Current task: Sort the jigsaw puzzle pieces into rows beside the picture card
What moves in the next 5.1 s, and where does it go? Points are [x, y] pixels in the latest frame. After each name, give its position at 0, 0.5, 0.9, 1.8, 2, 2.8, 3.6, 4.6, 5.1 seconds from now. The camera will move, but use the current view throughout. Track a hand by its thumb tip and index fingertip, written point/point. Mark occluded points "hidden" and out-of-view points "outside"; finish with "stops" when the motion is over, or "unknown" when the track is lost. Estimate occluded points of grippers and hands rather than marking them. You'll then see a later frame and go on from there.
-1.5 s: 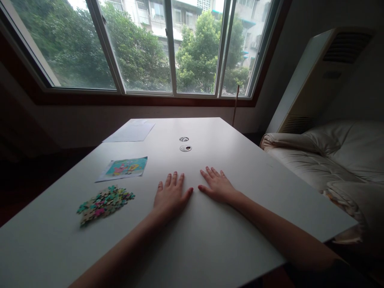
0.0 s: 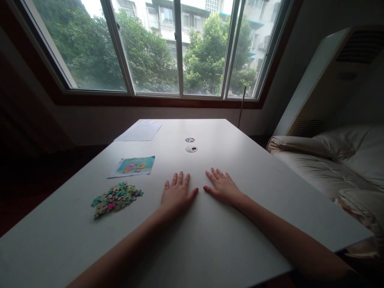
pile of jigsaw pieces: [117, 199] [124, 196] [126, 196] [186, 196] [193, 196] stops
colorful picture card: [133, 166] [133, 166] [133, 166] [133, 166] [133, 166] [132, 166] [186, 162] stops
left hand: [196, 188]/[189, 174] [125, 186]/[123, 181] [121, 187]/[124, 180] [186, 190]/[184, 181] [194, 190]/[190, 180] [141, 173]/[135, 167] [188, 174]/[188, 168] [171, 170]/[172, 166] [172, 171]/[173, 167]

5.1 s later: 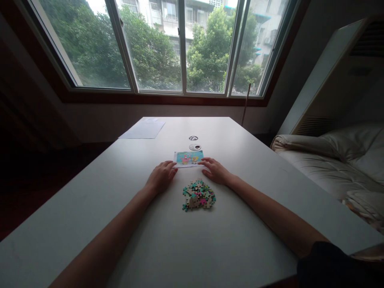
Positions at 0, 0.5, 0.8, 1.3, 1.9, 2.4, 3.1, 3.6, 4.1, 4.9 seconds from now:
colorful picture card: [189, 159] [189, 159] [189, 159] [189, 159] [189, 159] [189, 159] [189, 159] [189, 159] [189, 159] [176, 163]
left hand: [177, 170]/[178, 165] [188, 184]/[196, 182] [187, 185]/[196, 183] [188, 184]/[196, 183] [189, 183]/[196, 183] [198, 178]/[198, 182] [197, 176]/[197, 181] [196, 181]/[196, 173] [187, 177]/[188, 167] [169, 178]/[167, 171]
right hand: [204, 170]/[199, 164] [205, 182]/[198, 181] [205, 182]/[200, 180] [207, 181]/[205, 181] [208, 180]/[207, 180] [205, 171]/[204, 175] [203, 180]/[200, 179] [205, 178]/[202, 176] [207, 174]/[205, 173] [209, 174]/[208, 173]

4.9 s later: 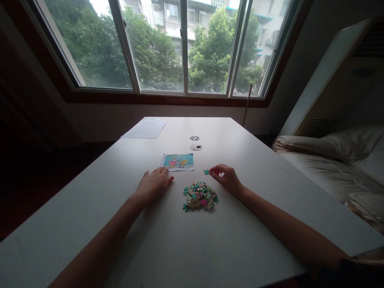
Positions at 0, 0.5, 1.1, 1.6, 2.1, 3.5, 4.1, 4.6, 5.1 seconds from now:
teal jigsaw piece: [206, 172] [207, 173] [207, 173] [204, 166] [200, 153] stops
left hand: [171, 177]/[169, 170] [181, 178]/[177, 171] [180, 179]/[176, 172] [180, 179]/[176, 172] [180, 178]/[176, 169] [183, 179]/[185, 172] [193, 188]/[197, 186] [197, 186]/[198, 188] [198, 183]/[198, 185]
right hand: [211, 173]/[210, 173] [211, 174]/[209, 174] [211, 174]/[210, 174] [209, 167]/[208, 167] [202, 152]/[202, 153] [202, 163]/[199, 164] [204, 192]/[203, 188] [203, 182]/[201, 178] [202, 187]/[200, 178]

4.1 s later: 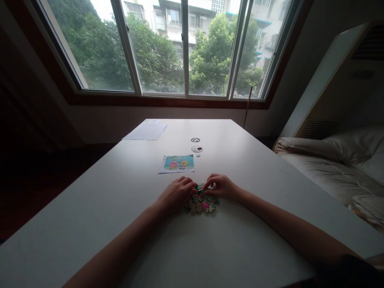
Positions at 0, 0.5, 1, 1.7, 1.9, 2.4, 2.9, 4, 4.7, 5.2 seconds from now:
green jigsaw piece: hidden [203, 186] [201, 184] [213, 167] [213, 167] [213, 167] [207, 160] [202, 155] stops
left hand: [195, 190]/[199, 188] [199, 188]/[200, 191] [200, 185]/[200, 188] [197, 184]/[197, 187] [196, 183]/[197, 187] [196, 184]/[197, 188] [195, 183]/[195, 187] [193, 183]/[194, 186] [197, 186]/[197, 190] [200, 191]/[199, 194]
right hand: [206, 194]/[205, 191] [205, 185]/[203, 180] [204, 189]/[202, 181] [215, 173]/[214, 166] [216, 172]/[215, 166] [216, 172]/[215, 166] [209, 163]/[209, 159] [203, 156]/[202, 154] [207, 189]/[205, 186] [207, 195]/[206, 191]

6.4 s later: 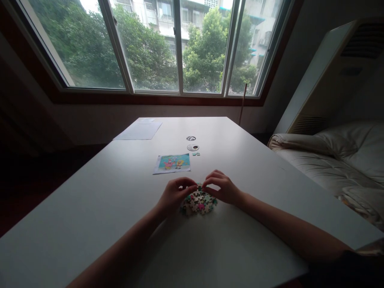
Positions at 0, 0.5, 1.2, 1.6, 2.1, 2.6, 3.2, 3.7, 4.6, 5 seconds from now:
multicolored jigsaw piece: [200, 188] [206, 172] [201, 170] [199, 170] stops
left hand: [197, 187]/[196, 188] [190, 183]/[190, 184] [185, 183]/[186, 185] [185, 183]/[186, 185] [185, 183]/[186, 184] [186, 185]/[190, 185] [188, 188]/[195, 189] [191, 188]/[196, 189] [198, 188]/[196, 191] [196, 187]/[195, 188]
right hand: [205, 191]/[204, 189] [214, 175]/[212, 174] [207, 170]/[206, 170] [203, 169]/[203, 169] [200, 170]/[199, 169] [204, 182]/[201, 180] [202, 193]/[199, 189] [205, 187]/[202, 187] [206, 191]/[201, 189] [207, 187]/[204, 183]

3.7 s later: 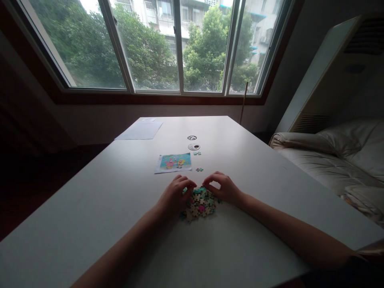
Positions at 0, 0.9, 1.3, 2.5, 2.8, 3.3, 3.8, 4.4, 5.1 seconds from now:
pink and teal jigsaw piece: hidden [201, 187] [202, 185] [209, 171] stops
dark green jigsaw piece: hidden hidden hidden hidden hidden hidden hidden [187, 195] [188, 187]
left hand: [192, 187]/[197, 188] [200, 187]/[198, 191] [197, 186]/[196, 188] [188, 182]/[188, 183] [187, 181]/[187, 183] [187, 181]/[187, 184] [188, 181]/[187, 184] [186, 200]/[192, 196] [188, 187]/[190, 188]
right hand: [207, 187]/[204, 186] [208, 190]/[203, 189] [208, 186]/[206, 183] [215, 172]/[214, 173] [211, 170]/[210, 170] [210, 173]/[206, 172] [210, 172]/[205, 173] [214, 177]/[209, 177] [211, 182]/[206, 182]

